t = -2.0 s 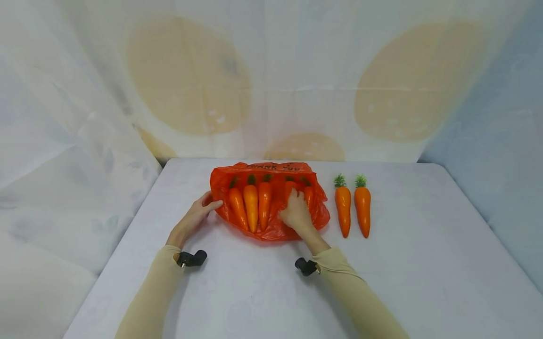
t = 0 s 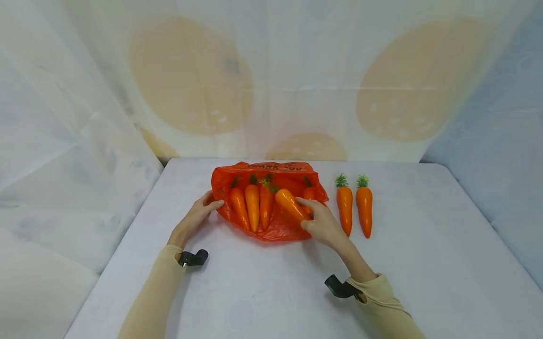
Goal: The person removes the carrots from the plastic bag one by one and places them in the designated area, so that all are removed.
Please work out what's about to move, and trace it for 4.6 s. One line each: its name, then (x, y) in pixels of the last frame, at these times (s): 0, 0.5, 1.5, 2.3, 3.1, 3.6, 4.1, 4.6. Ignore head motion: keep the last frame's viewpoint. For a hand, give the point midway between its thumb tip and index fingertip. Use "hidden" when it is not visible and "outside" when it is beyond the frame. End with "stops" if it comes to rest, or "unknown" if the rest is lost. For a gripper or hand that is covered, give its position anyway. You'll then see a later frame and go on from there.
orange carrot with green top: (292, 206) (301, 205) (339, 183) (370, 187) (391, 196) (386, 205) stops
right hand: (301, 210) (311, 209) (346, 188) (376, 189) (398, 198) (392, 207) (390, 208) (389, 200)

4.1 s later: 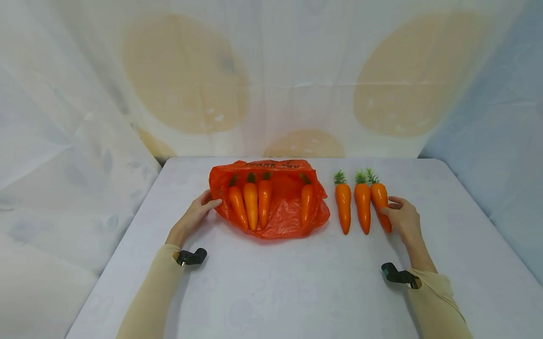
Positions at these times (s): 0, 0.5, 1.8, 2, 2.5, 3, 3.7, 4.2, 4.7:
orange carrot with green top: (306, 202) (306, 202) (306, 202) (306, 202) (306, 202) (306, 202) (305, 201) (299, 200) (295, 199)
right hand: (389, 204) (388, 196) (329, 191) (320, 194) (294, 198) (291, 202) stops

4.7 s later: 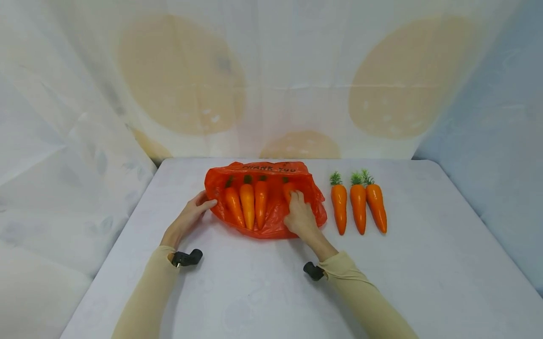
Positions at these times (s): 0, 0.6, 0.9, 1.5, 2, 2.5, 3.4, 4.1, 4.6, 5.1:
orange carrot with green top: (292, 200) (283, 204) (283, 203) (283, 202) (283, 204) (285, 205) (293, 205) (305, 195) (340, 178) (399, 188)
right hand: (290, 203) (283, 205) (284, 204) (288, 203) (291, 207) (294, 209) (304, 210) (319, 201) (346, 184) (395, 192)

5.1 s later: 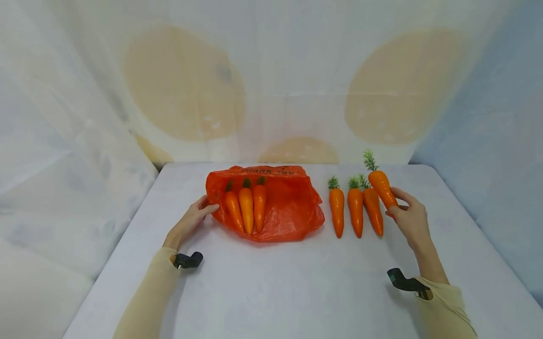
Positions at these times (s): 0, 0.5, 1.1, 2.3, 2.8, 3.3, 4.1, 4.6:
orange carrot with green top: (383, 189) (381, 204) (397, 215) stops
right hand: (391, 196) (395, 210) (400, 210) (323, 198) (286, 209) (264, 202) stops

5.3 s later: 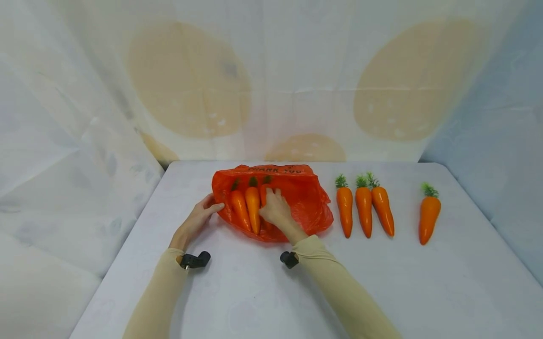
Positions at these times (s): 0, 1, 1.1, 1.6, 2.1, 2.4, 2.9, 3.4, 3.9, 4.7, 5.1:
orange carrot with green top: (266, 203) (269, 202) (270, 203) (269, 216) (276, 217) (279, 212) (295, 197) (333, 181) (369, 175) (412, 186) (404, 199)
right hand: (264, 198) (267, 196) (265, 198) (268, 211) (274, 212) (280, 208) (299, 197) (337, 179) (375, 174) (417, 185) (409, 199)

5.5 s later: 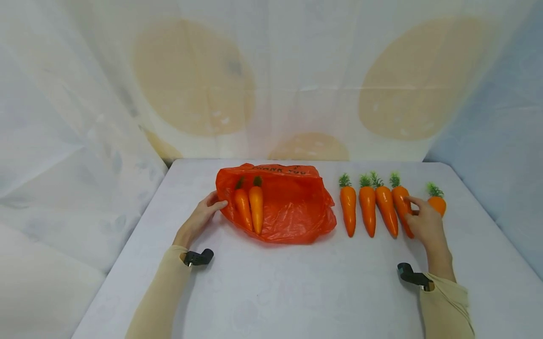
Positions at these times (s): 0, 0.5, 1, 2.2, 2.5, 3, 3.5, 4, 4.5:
right hand: (408, 207) (411, 204) (404, 191) (268, 213) (251, 205) (252, 208) (257, 206) (258, 205) (269, 206)

